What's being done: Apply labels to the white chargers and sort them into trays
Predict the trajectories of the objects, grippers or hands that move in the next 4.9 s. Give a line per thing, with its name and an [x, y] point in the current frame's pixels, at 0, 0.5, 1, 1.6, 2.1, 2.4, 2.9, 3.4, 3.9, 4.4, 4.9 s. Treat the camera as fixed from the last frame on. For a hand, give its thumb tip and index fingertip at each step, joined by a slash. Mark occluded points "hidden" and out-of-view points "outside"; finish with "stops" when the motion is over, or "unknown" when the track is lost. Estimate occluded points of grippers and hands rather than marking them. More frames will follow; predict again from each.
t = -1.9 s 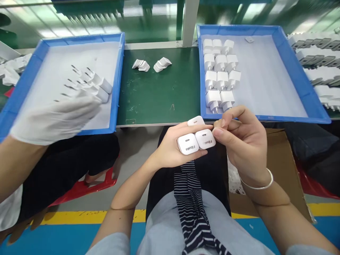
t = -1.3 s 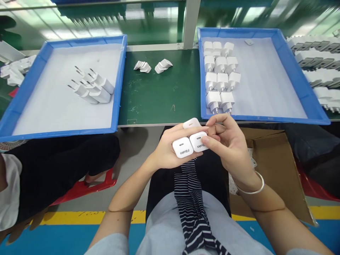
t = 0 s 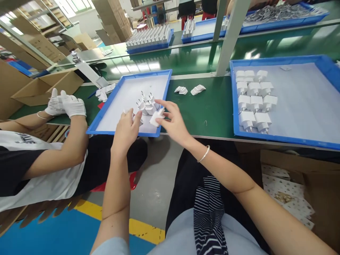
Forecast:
white charger: [157, 118] [150, 122] [152, 121] stops
white charger: [246, 120] [246, 120] [246, 120] [252, 113] [272, 117] [243, 126] [236, 138] [222, 145] [224, 149] [224, 147] [219, 142]
white charger: [262, 121] [262, 121] [262, 121] [266, 112] [294, 110] [268, 121] [260, 133] [244, 151] [243, 152] [245, 150] [238, 139]
white printed label plate: hidden hidden hidden hidden hidden hidden hidden hidden [244, 130] [239, 128] [264, 130]
white printed label plate: hidden hidden hidden [222, 103] [241, 96] [242, 107] [243, 117] [239, 131] hidden hidden hidden
right hand: [159, 119]/[154, 102] [153, 126]/[139, 109] [244, 116]/[277, 96] [253, 117]/[269, 97] [268, 127]/[306, 99] [236, 136]/[287, 139] [250, 163]/[286, 153] [265, 138]/[252, 135] [246, 129]/[243, 128] [247, 128]/[248, 129] [270, 129]/[274, 129]

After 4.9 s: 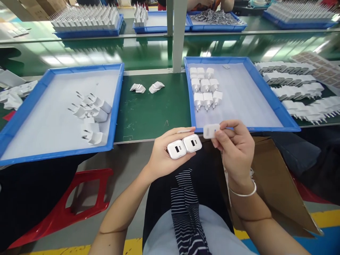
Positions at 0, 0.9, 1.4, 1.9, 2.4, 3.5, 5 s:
white charger: [176, 149] [182, 154] [181, 155] [178, 153] [169, 153] [181, 153] [176, 156]
white charger: [192, 144] [195, 145] [193, 147] [190, 147] [186, 156] [191, 142] [193, 151]
white printed label plate: [211, 131] [196, 145] [194, 146] [190, 146] [185, 153] [191, 142] [193, 151]
white printed label plate: hidden hidden hidden hidden [188, 141] [182, 152] [176, 156]
left hand: [196, 155]/[199, 136] [192, 151]/[199, 137] [191, 152]/[198, 139] [194, 154]/[195, 139] [187, 173]/[197, 149] [193, 149]/[194, 136] [200, 161]/[201, 141]
right hand: [216, 130]/[219, 129] [200, 143]/[201, 140] [197, 143]/[207, 142] [192, 144]/[203, 143] [193, 148]/[193, 146] [187, 153]/[191, 162] [206, 148]/[201, 132]

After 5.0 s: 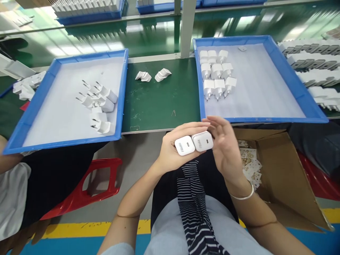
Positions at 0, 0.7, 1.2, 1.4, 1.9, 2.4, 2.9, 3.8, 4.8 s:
white charger: [184, 145] [99, 184] [66, 134] [82, 136] [91, 128] [87, 131] hidden hidden hidden
white charger: [203, 141] [195, 140] [112, 114] [99, 118] [107, 113] [100, 116] hidden hidden hidden
white printed label plate: [203, 141] [195, 133] hidden hidden hidden hidden hidden hidden hidden
white printed label plate: [184, 145] [97, 182] hidden hidden hidden hidden hidden hidden hidden
left hand: [210, 151]/[213, 130] [90, 169]/[122, 183] [79, 130]/[70, 129] [94, 124]/[79, 139] [103, 116]/[87, 127] [88, 142]/[99, 126] [91, 119]/[93, 118] [89, 96]/[99, 106] [72, 99]/[93, 105]
right hand: [218, 137]/[212, 120] [195, 126]/[187, 136] [109, 120]/[111, 110] [103, 120]/[105, 114] [110, 121]/[103, 113] [99, 126]/[102, 120] [87, 107]/[100, 117] [96, 103]/[98, 95] [101, 124]/[95, 96]

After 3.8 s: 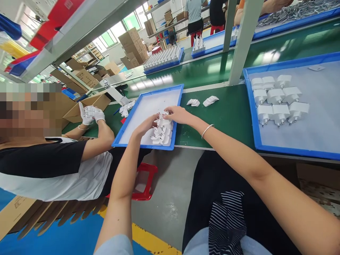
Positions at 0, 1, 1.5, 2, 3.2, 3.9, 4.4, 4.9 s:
left hand: [160, 113]/[163, 120] [153, 115]/[159, 119] [158, 110]/[160, 117] [141, 134]/[138, 122] [170, 143]/[145, 129] [173, 150]/[144, 134] [224, 153]/[219, 132] [218, 98]/[220, 93]
right hand: [163, 118]/[164, 112] [166, 132]/[163, 113] [166, 137]/[161, 105] [165, 131]/[160, 102] [156, 117]/[159, 111] [166, 116]/[170, 103] [282, 120]/[295, 100] [307, 127]/[301, 122]

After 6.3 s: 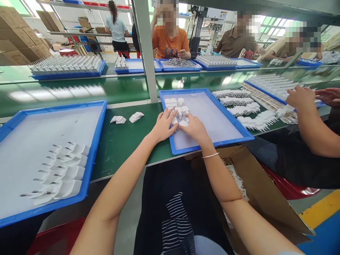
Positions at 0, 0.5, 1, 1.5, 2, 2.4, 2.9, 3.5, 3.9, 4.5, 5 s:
white charger: [183, 124] [197, 137] [170, 144] [112, 174] [111, 164] [112, 163] [112, 163] [138, 180] [145, 178] [149, 175] [150, 185]
white charger: [188, 120] [208, 128] [182, 139] [125, 164] [120, 155] [121, 153] [121, 154] [151, 181] [160, 174] [162, 169] [164, 179]
small stack of white label plates: [139, 115] [139, 115] [139, 115] [139, 115] [139, 115] [139, 118] [136, 113] [148, 152] [150, 151] [150, 156] [153, 162]
left hand: [177, 125]/[178, 112] [189, 144]/[185, 121] [183, 145]/[178, 137] [136, 169]/[125, 151] [130, 158]/[123, 148] [130, 158]/[123, 147] [130, 157]/[121, 144] [155, 198]/[156, 160] [166, 187]/[162, 160] [168, 179]/[163, 165] [169, 192]/[166, 174]
right hand: [179, 128]/[185, 117] [193, 140]/[223, 116] [179, 164]/[201, 133] [137, 178]/[139, 140] [144, 123]/[136, 111] [143, 122]/[139, 118] [139, 118]/[138, 113] [157, 150]/[150, 162] [153, 150]/[156, 150] [151, 156]/[153, 157] [157, 159]/[155, 163]

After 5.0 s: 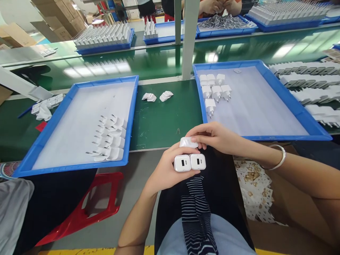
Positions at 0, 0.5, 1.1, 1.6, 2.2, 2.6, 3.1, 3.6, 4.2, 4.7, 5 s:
white charger: [182, 164] [183, 167] [181, 164] [184, 168] [185, 169] [187, 167] [181, 169] [175, 163] [182, 161] [185, 162] [187, 161]
white charger: [198, 161] [199, 164] [195, 156] [197, 160] [198, 158] [199, 157] [197, 166] [189, 159] hidden hidden hidden
small stack of white label plates: [188, 142] [186, 147] [182, 142] [183, 145] [184, 146] [186, 145] [187, 149] [179, 144] [183, 141] [186, 141] [187, 140]
white printed label plate: hidden [193, 145] [208, 145] [198, 158] [198, 158] [199, 157] [197, 165] [189, 159] hidden hidden hidden
white printed label plate: hidden hidden hidden hidden hidden hidden [188, 149] [184, 142] [186, 163] [187, 162] [188, 162]
left hand: [201, 174]/[200, 156] [203, 174]/[200, 158] [199, 165]/[196, 150] [198, 164]/[197, 150] [196, 164]/[197, 151] [200, 163]/[200, 150] [201, 174]/[199, 160] [194, 169]/[191, 154] [193, 158]/[195, 149] [194, 158]/[196, 150] [195, 157]/[198, 149]
right hand: [190, 140]/[187, 144] [190, 148]/[196, 147] [210, 146]/[210, 141] [199, 164]/[200, 154] [197, 162]/[205, 149] [197, 160]/[208, 148] [197, 152]/[200, 148] [183, 142]/[191, 144] [181, 164]/[196, 164] [183, 163]/[198, 163] [184, 163]/[200, 162]

